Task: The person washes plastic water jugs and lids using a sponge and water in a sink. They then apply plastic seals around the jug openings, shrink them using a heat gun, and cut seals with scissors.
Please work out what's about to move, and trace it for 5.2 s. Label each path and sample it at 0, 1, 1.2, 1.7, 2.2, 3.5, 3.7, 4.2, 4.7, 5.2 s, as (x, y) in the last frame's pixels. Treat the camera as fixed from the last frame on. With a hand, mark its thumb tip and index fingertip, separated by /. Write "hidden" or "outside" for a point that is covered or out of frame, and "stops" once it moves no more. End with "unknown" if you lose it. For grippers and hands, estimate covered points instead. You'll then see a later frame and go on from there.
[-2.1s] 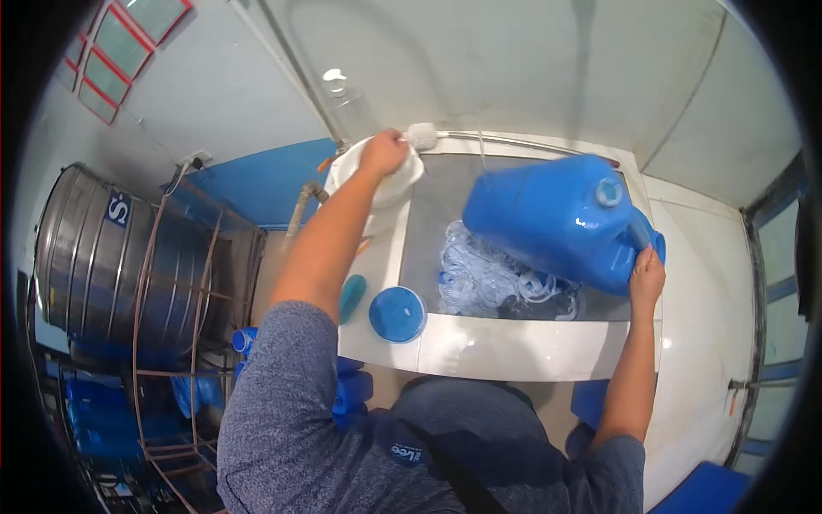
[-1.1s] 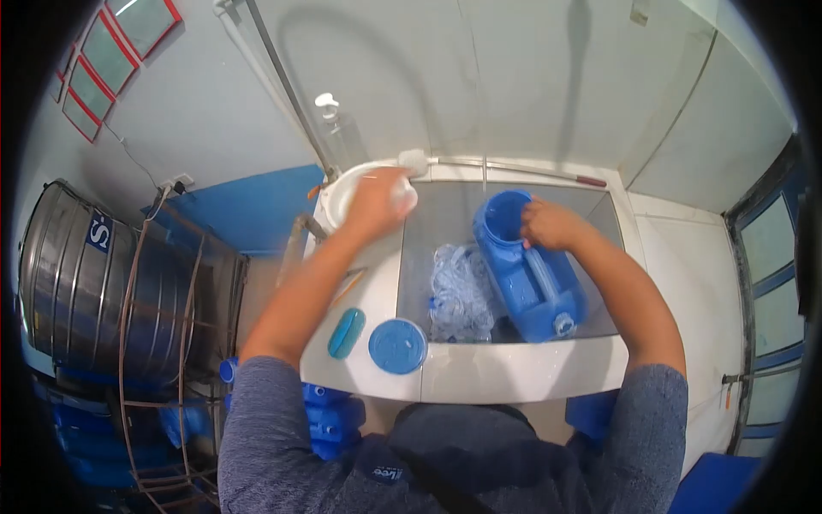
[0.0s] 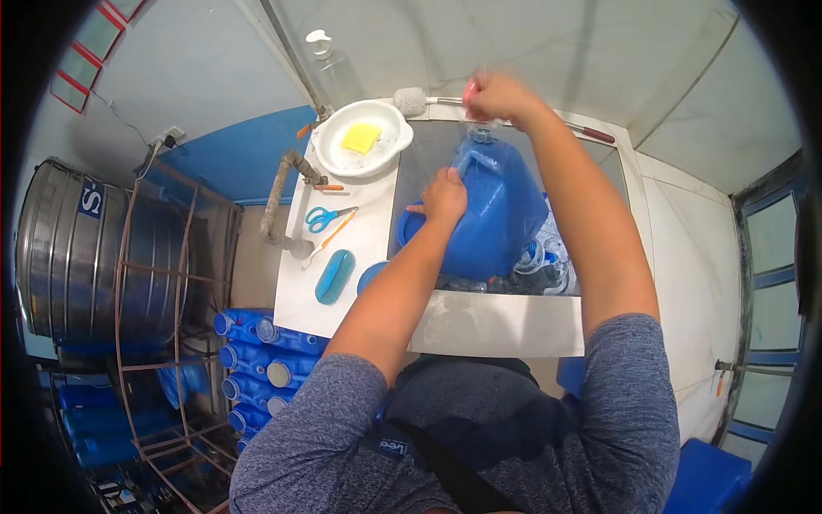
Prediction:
light blue water jug with white label: (485, 212) (509, 217) (503, 218) (513, 205) (466, 96) outside (680, 509) (722, 444) (729, 444) (716, 421)
dark blue water jug: hidden hidden hidden hidden hidden hidden hidden outside (691, 504) (690, 494)
left hand: (454, 172)/(446, 176) (499, 199)/(468, 166) (492, 206)/(463, 170) (439, 200)/(431, 188) (318, 183)/(367, 190) outside/(676, 483) (699, 497)/(734, 433) (721, 489)/(750, 429) unknown
right hand: (472, 95)/(469, 93) (478, 125)/(471, 122) (507, 180)/(491, 156) (530, 185)/(516, 156) outside (579, 512)/(585, 498) outside outside/(678, 513) outside (696, 478)/(711, 464)

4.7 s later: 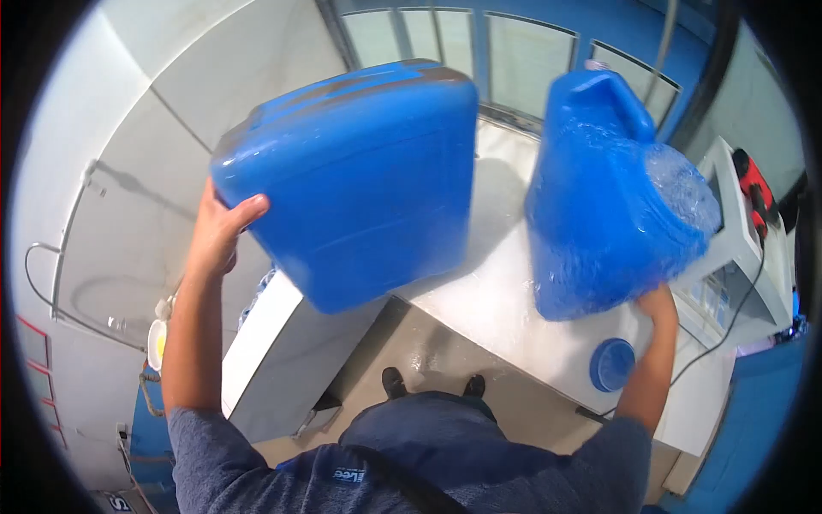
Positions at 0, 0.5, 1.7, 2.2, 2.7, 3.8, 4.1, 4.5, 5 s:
light blue water jug with white label: (353, 180) (367, 195) (405, 127) (409, 139) stops
round blue jug lid: (205, 394) (205, 394) (205, 394) (205, 394) (206, 386) (173, 310) (168, 315) (177, 336) (166, 354)
printed plastic seal band: hidden hidden hidden hidden (203, 388) (161, 323) (157, 326) (166, 345) (157, 365)
left hand: (267, 196)/(247, 158) (173, 216)/(198, 144) (406, 199)/(342, 169) (258, 324)/(264, 338) (208, 394)/(181, 380) (162, 317)/(172, 313) (160, 318)/(168, 314) (164, 337)/(169, 331) (157, 359)/(164, 353)
right hand: (637, 284)/(635, 274) (443, 226)/(474, 185) (466, 135)/(461, 142) (461, 219)/(465, 233) (205, 344)/(209, 340) (173, 319)/(171, 313) (169, 314)/(169, 312) (184, 347)/(181, 345) (166, 358)/(164, 352)

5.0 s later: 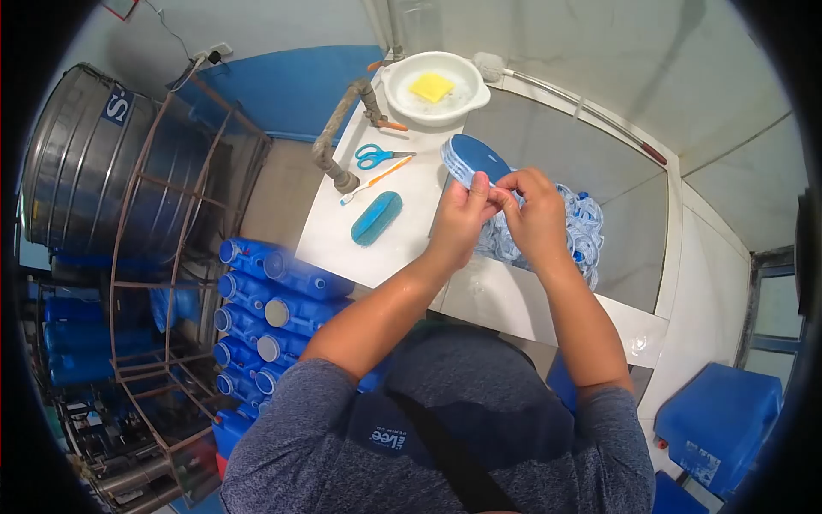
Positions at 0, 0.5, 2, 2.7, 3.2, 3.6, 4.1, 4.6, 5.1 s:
round blue jug lid: (478, 162) (478, 170) (494, 245) (628, 283) (617, 215) (580, 201) (454, 185) (372, 192) (379, 160)
blue-handled scissors: (379, 155) (379, 155) (526, 184) (609, 219) (656, 244) (628, 225) (525, 200) (406, 165) (402, 162)
printed plastic seal band: (456, 164) (463, 171) (478, 253) (561, 221) (619, 198) (582, 196) (437, 174) (354, 188) (386, 155)
left hand: (480, 172)/(495, 176) (478, 171)/(485, 184) (466, 182)/(505, 201) (651, 273)/(645, 258) (625, 230)/(618, 205) (585, 236)/(588, 191) (462, 204)/(449, 171) (383, 214)/(371, 190) (419, 193)/(402, 170)
right hand: (493, 194)/(504, 187) (494, 197)/(498, 194) (521, 212)/(538, 178) (640, 283)/(660, 262) (648, 274)/(669, 235) (625, 256)/(643, 216) (532, 209)/(542, 192) (420, 161)/(421, 157) (402, 173)/(403, 164)

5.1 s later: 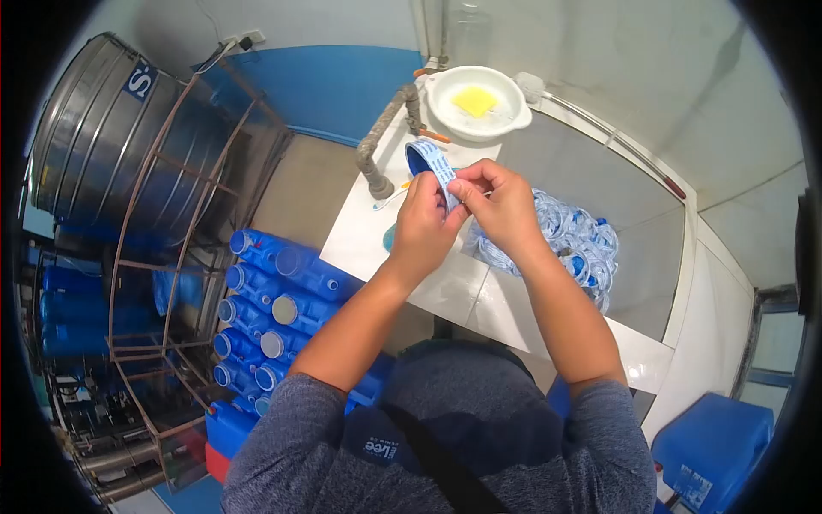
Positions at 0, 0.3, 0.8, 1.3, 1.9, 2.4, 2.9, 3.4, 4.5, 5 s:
round blue jug lid: (430, 171) (491, 192) (443, 195) (367, 220) (468, 160) (544, 167) (543, 171) (489, 198) (594, 169) (589, 171)
yellow sponge: (474, 100) (474, 100) (474, 100) (464, 99) (507, 146) (545, 157) (570, 154) (484, 97) (470, 107) (470, 107)
printed plastic seal band: (439, 167) (491, 172) (574, 217) hidden hidden hidden hidden hidden hidden hidden
left hand: (468, 209)/(452, 184) (490, 174)/(508, 183) (446, 173)/(450, 162) (337, 212)/(356, 189) (408, 120)/(475, 124) (484, 114)/(556, 135) (472, 102)/(553, 128) (443, 131)/(496, 163) (609, 147)/(604, 153) (622, 132)/(610, 131)
right hand: (456, 188)/(456, 179) (506, 196)/(508, 191) (560, 238)/(560, 237) (471, 111)/(479, 87) (504, 159)/(521, 125) (578, 186)/(578, 162) (584, 182)/(585, 157) (501, 109)/(499, 91) (606, 112)/(601, 116) (620, 153)/(603, 157)

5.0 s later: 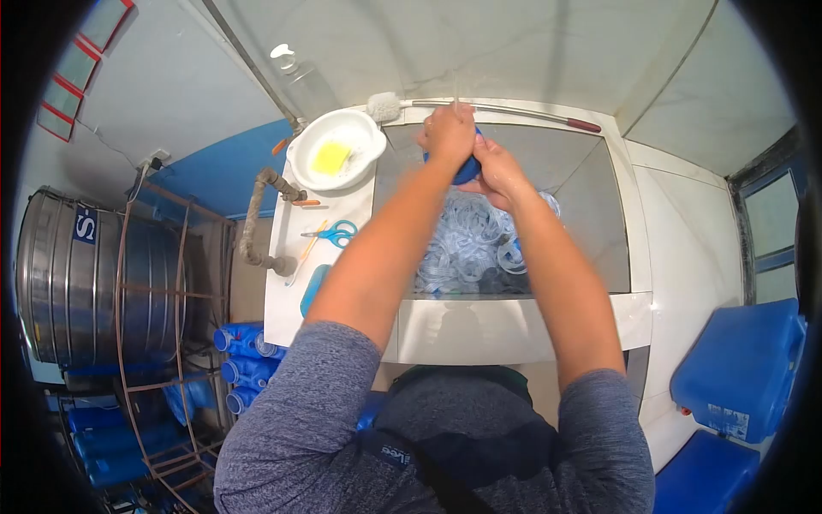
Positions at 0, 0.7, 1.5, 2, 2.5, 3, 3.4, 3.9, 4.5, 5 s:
round blue jug lid: (462, 163) (483, 158) (493, 150) (495, 146) (440, 144) (647, 370) (655, 450) stops
left hand: (472, 108)/(466, 111) (479, 127)/(466, 144) (488, 137)/(481, 138) (485, 130)/(484, 132) (296, 129)/(285, 135) (304, 120)/(287, 128) (550, 267)/(546, 258) (624, 441)/(610, 434) outside outside
right hand: (473, 133)/(465, 144) (449, 349)/(447, 315) (713, 259)/(717, 264) (542, 162)/(539, 152) (426, 128)/(436, 117) (675, 375)/(665, 371) (650, 474)/(655, 471) outside outside outside

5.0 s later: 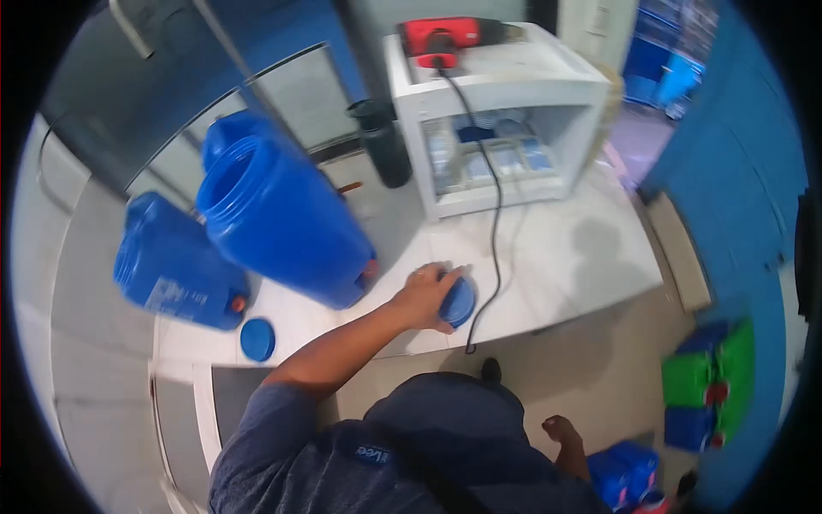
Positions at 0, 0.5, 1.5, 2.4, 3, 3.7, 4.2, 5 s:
round blue jug lid: (456, 299) (456, 299) (293, 171) hidden hidden hidden hidden hidden
translucent inner jug cap: (456, 294) (268, 148) (193, 189) hidden hidden hidden hidden hidden
left hand: (448, 327)/(461, 269) (310, 203)/(275, 107) (135, 152)/(177, 90) (246, 176)/(258, 118) (633, 419)/(652, 396) (631, 351)/(624, 347) (655, 337)/(652, 331) (526, 415)/(512, 404)
right hand: (544, 424)/(547, 428) (502, 328)/(489, 312) (288, 233)/(289, 151) (516, 389)/(517, 393) (530, 505)/(524, 506) (588, 499)/(585, 502) (600, 495)/(594, 498) (605, 497)/(605, 495)

